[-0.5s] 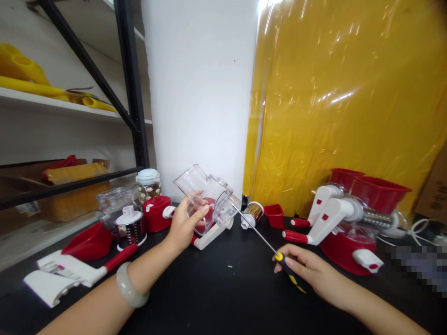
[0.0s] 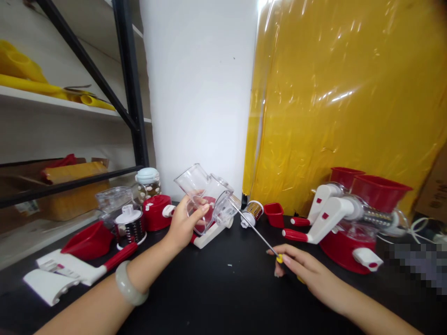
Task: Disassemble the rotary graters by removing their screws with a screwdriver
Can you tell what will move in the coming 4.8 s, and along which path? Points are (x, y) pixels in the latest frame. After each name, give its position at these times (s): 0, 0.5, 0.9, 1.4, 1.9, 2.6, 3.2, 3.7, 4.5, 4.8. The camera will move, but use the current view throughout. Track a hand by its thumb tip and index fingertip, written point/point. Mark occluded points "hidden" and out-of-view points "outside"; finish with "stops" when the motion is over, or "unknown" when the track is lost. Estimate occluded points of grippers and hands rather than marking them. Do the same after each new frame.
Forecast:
left hand: (209, 204)/(202, 193) (209, 205)/(204, 194) (209, 205)/(204, 194) (209, 204)/(203, 194) (209, 204)/(203, 194) (208, 205)/(202, 192) (206, 213)/(200, 189) stops
right hand: (280, 253)/(271, 259) (275, 262)/(280, 265) (281, 255)/(272, 266) (275, 269)/(281, 268) (281, 257)/(279, 279) (275, 262)/(281, 263) (286, 262)/(279, 271) (279, 261)/(282, 262) (279, 262)/(283, 262) (283, 255)/(274, 253)

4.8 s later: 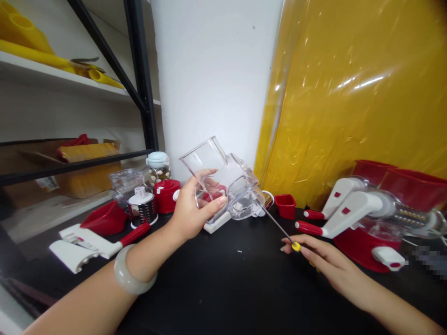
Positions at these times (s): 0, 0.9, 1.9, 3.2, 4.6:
clear plastic grater housing: (223, 181) (221, 181) (221, 180) (217, 181) (241, 200)
black and yellow screwdriver: (292, 242) (291, 245) (291, 246) (284, 240) (318, 209)
left hand: (223, 198)/(216, 173) (222, 195)/(214, 175) (221, 193)/(214, 175) (221, 188)/(213, 178) (242, 210)/(232, 190)
right hand: (298, 246)/(286, 243) (291, 254)/(293, 256) (296, 266)/(282, 244) (295, 274)/(300, 267) (309, 237)/(314, 241)

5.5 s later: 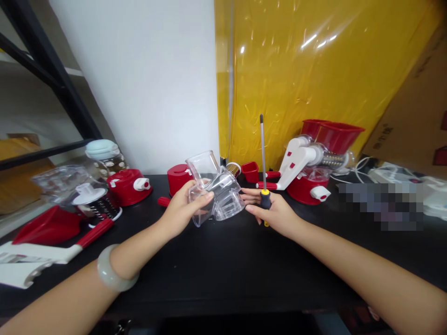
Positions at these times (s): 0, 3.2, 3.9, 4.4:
clear plastic grater housing: (214, 191) (220, 209) (218, 184) (181, 160)
black and yellow screwdriver: (265, 182) (261, 188) (256, 178) (262, 178)
left hand: (214, 193)/(209, 184) (202, 211)/(193, 192) (219, 212)/(205, 176) (179, 175)/(168, 159)
right hand: (244, 209)/(240, 191) (249, 235)/(236, 197) (232, 209)/(236, 176) (261, 184)/(259, 197)

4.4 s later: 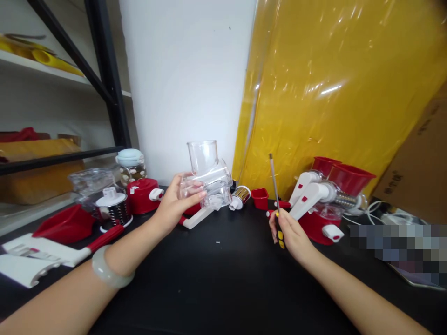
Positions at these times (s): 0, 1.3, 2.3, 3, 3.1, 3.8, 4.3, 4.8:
black and yellow screwdriver: (278, 207) (259, 225) (259, 230) (259, 231) (260, 231) (258, 228) stops
right hand: (277, 212)/(273, 225) (260, 231)/(261, 240) (261, 235)/(252, 239) (261, 235)/(246, 238) (261, 235)/(248, 239) (257, 232)/(250, 233) (259, 232)/(255, 235) (257, 231)/(257, 238)

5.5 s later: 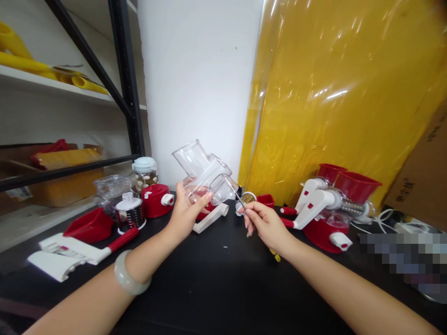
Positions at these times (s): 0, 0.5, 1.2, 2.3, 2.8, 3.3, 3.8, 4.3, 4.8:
clear plastic grater housing: (205, 175) (201, 173) (201, 171) (208, 162) (210, 175) (210, 182) (211, 180) (203, 177) (204, 178)
black and yellow screwdriver: (253, 218) (250, 219) (248, 220) (251, 219) (256, 226) (257, 229) (261, 233) (260, 224) (260, 224)
left hand: (211, 194)/(195, 181) (207, 193)/(191, 178) (206, 194)/(190, 175) (212, 187)/(197, 166) (213, 193)/(200, 181) (213, 195)/(200, 187) (214, 194)/(201, 188) (208, 193)/(194, 185) (210, 195)/(195, 187)
right hand: (243, 208)/(240, 214) (233, 206)/(242, 207) (232, 200)/(240, 205) (238, 192)/(242, 196) (233, 197)/(239, 198) (234, 203)/(240, 196) (276, 262)/(275, 252) (265, 241)/(272, 241) (271, 242)/(262, 231)

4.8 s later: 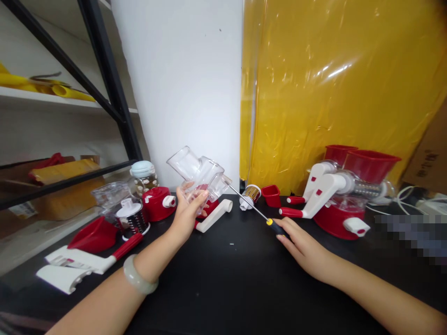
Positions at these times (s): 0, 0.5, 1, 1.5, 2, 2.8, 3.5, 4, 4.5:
black and yellow screwdriver: (265, 218) (271, 220) (271, 217) (275, 221) (270, 218) (273, 219) stops
right hand: (279, 235)/(268, 224) (277, 234)/(281, 227) (280, 232)/(278, 223) (279, 232)/(289, 241) (282, 235)/(279, 228) (285, 231)/(278, 229) (283, 233)/(281, 224) (283, 231)/(284, 224) (285, 231)/(278, 228)

